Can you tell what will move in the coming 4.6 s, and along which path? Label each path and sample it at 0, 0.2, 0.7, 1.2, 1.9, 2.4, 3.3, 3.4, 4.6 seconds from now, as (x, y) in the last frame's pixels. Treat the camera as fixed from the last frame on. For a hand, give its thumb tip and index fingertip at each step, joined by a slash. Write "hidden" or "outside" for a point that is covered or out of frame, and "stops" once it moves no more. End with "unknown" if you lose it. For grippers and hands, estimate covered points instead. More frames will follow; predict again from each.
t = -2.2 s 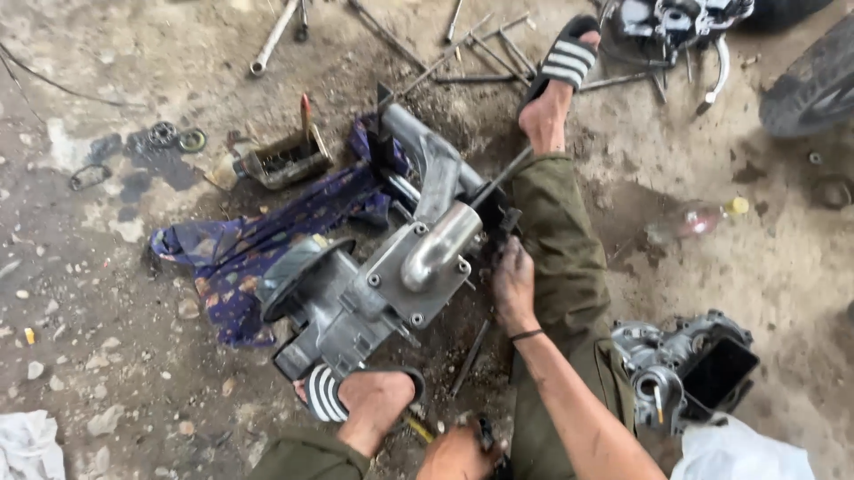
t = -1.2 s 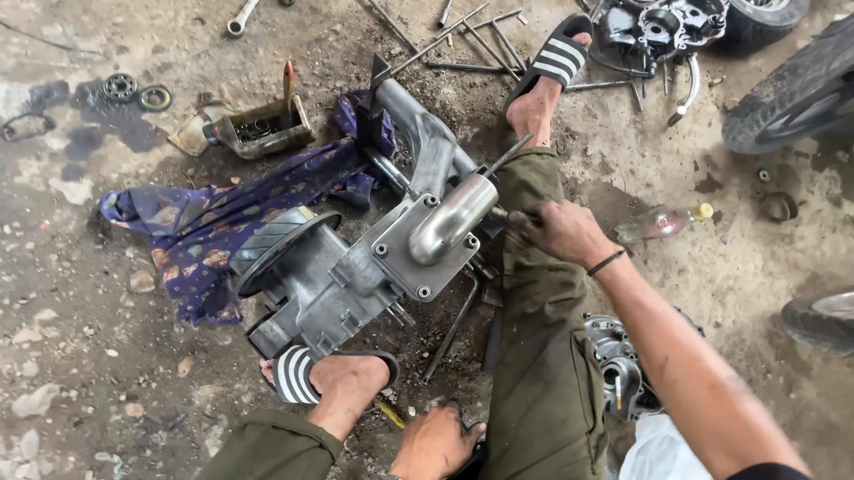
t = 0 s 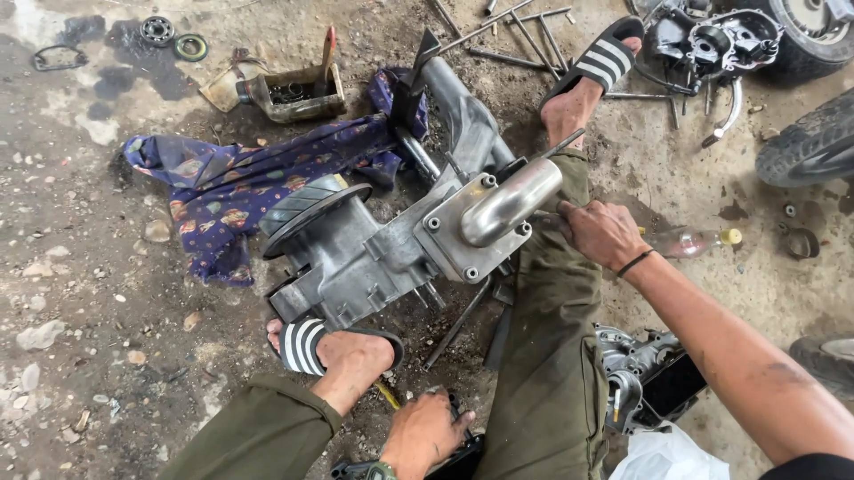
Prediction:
yellow-handled brush: (558, 220) (559, 217) (578, 225) (600, 235) (548, 373) (554, 411) (549, 418) (552, 425) (570, 420)
thin metal ring: hidden hidden hidden hidden (492, 387) (547, 450) outside outside (507, 470)
left hand: (475, 412)/(443, 419) (473, 413)/(442, 415) (470, 411)/(437, 412) (478, 417)/(444, 419) (526, 374)/(526, 344) (602, 440)/(587, 403) outside/(620, 472) outside (562, 432)/(548, 435)
right hand: (557, 217)/(572, 219) (557, 215)/(573, 214) (599, 208)/(597, 201) (595, 216)/(589, 245) (554, 353)/(573, 390) (544, 400)/(576, 438) (543, 404)/(554, 450) (545, 412)/(549, 448) (574, 396)/(576, 439)

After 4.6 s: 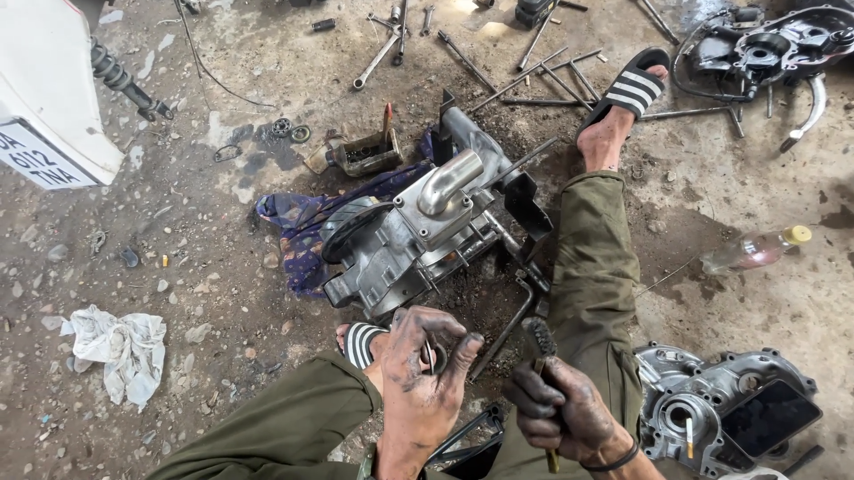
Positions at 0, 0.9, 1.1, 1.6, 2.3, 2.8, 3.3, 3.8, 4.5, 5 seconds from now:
yellow-handled brush: (544, 379) (601, 328) (603, 316) (621, 251) (625, 259) (626, 261) (626, 262) (625, 260) (624, 254) (619, 251)
thin metal ring: (428, 357) (463, 314) hidden hidden hidden hidden hidden hidden hidden hidden
left hand: (476, 336)/(464, 336) (483, 304)/(490, 294) (504, 293)/(474, 266) (518, 248)/(527, 249) (555, 244)/(542, 216) (548, 244)/(542, 216) (525, 248)/(522, 235) (543, 267)/(531, 256) (540, 275)/(539, 258) (504, 337)/(498, 335)
right hand: (545, 354)/(554, 399) (611, 294)/(607, 326) (617, 289)/(595, 303) (592, 252)/(613, 248) (602, 252)/(621, 251) (601, 252)/(623, 248) (602, 256)/(625, 250) (603, 255)/(627, 246) (614, 246)/(620, 245) (616, 253)/(607, 248)

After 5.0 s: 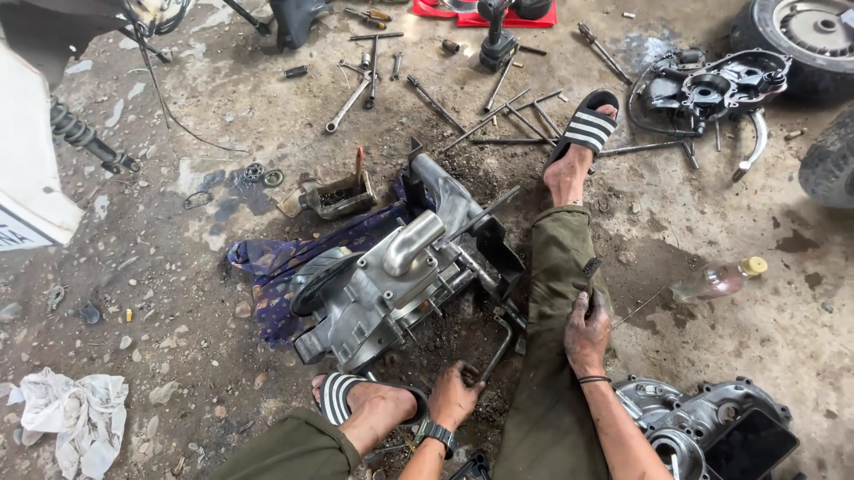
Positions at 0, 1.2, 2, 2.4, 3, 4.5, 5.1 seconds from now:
yellow-handled brush: (588, 291) (536, 298) (509, 308) (511, 309) (511, 306) (503, 285) (504, 303)
left hand: (483, 381)/(478, 380) outside/(422, 471) outside/(416, 473) outside/(417, 474) outside/(417, 472) (457, 219)/(445, 219) (458, 206)/(448, 215)
right hand: (585, 293)/(577, 288) (541, 292)/(532, 308) (510, 323)/(509, 323) (511, 320)/(512, 314) (510, 312)/(507, 311) (502, 292)/(495, 298) (501, 310)/(497, 307)

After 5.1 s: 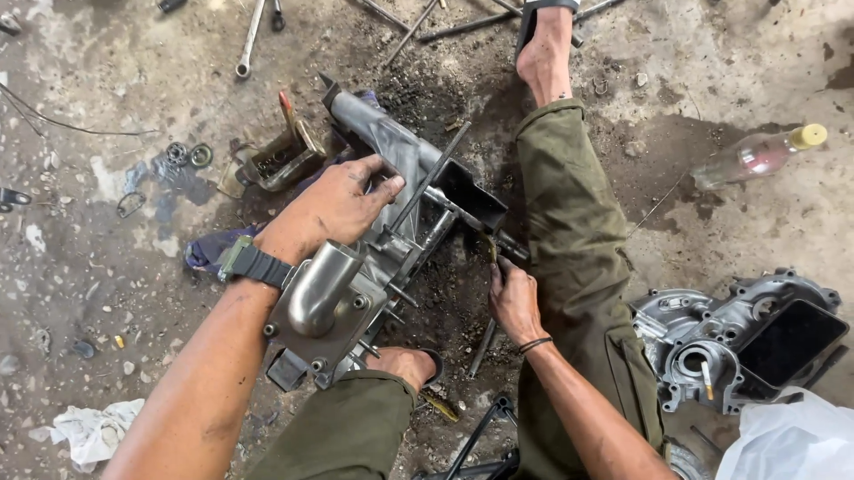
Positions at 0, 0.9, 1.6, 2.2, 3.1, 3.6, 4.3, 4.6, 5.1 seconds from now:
yellow-handled brush: (494, 253) (497, 252) (495, 251) (494, 250) (507, 272) (490, 297) (490, 289) (496, 273) (519, 229)
left hand: (397, 173)/(392, 180) (393, 175)/(394, 177) (388, 174)/(389, 175) (394, 168)/(396, 170) (416, 186)/(410, 185) (420, 189)/(413, 188) (419, 180)/(413, 184) stops
right hand: (490, 264)/(487, 258) (496, 260)/(489, 259) (493, 256)/(489, 255) (491, 258)/(487, 255) (509, 273)/(505, 274) (493, 298)/(490, 290) (493, 295)/(485, 287) (500, 282)/(485, 283) (517, 237)/(505, 237)

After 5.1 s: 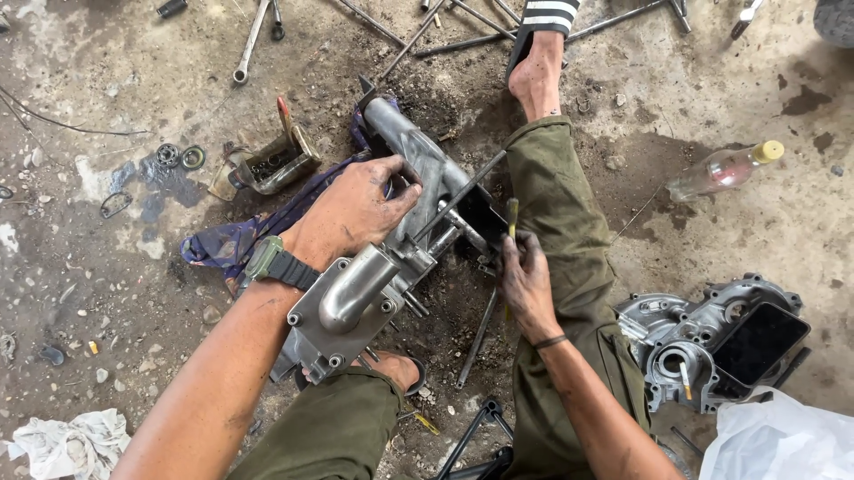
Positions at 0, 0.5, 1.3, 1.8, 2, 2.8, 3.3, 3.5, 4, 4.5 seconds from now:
yellow-handled brush: (511, 233) (494, 222) (515, 217) (533, 239) (547, 270) (522, 459) outside (476, 471) (481, 392) (437, 317)
thin metal ring: hidden hidden hidden hidden (289, 169) outside outside outside hidden hidden
left hand: (426, 179)/(418, 186) (427, 179)/(417, 187) (420, 185)/(412, 185) (411, 183)/(419, 177) (334, 177)/(344, 162) outside outside outside outside/(417, 475) (390, 456)/(408, 449)
right hand: (509, 240)/(498, 241) (481, 232)/(473, 242) (506, 234)/(513, 242) (516, 251)/(524, 240) (531, 280)/(523, 262) (528, 452)/(492, 446) outside (482, 472)/(436, 458) (510, 413)/(500, 393) (453, 336)/(458, 322)

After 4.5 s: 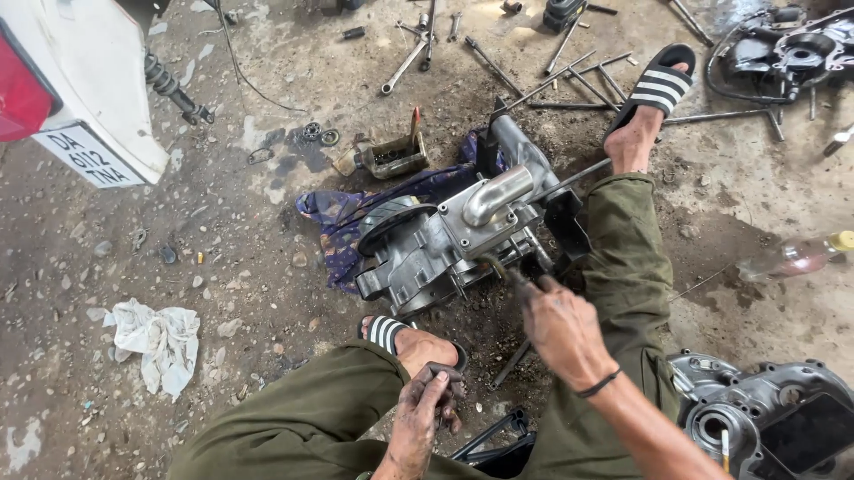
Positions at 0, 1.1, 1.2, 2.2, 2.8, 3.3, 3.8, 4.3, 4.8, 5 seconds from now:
yellow-handled brush: (512, 280) (543, 259) (544, 249) (570, 259) (539, 312) (557, 339) (506, 349) (473, 382) (475, 377) (460, 379)
thin metal ring: hidden hidden hidden (413, 388) (424, 364) (460, 338) (462, 352) (450, 349) (447, 357) (440, 358)
left hand: (445, 375)/(460, 377) (439, 367)/(451, 374) (437, 366)/(453, 374) (392, 353)/(431, 338) (382, 333)/(435, 313) (426, 320)/(458, 281) (389, 338)/(480, 295) (372, 353)/(474, 297) (369, 356)/(469, 302) (362, 361)/(459, 304)
right hand: (523, 296)/(527, 292) (547, 274)/(538, 260) (551, 263)/(537, 247) (574, 266)/(572, 253) (563, 336)/(565, 334) (524, 366)/(514, 349) (521, 386)/(525, 384) (501, 410)/(507, 407) (496, 413)/(506, 407) (488, 414)/(493, 407)

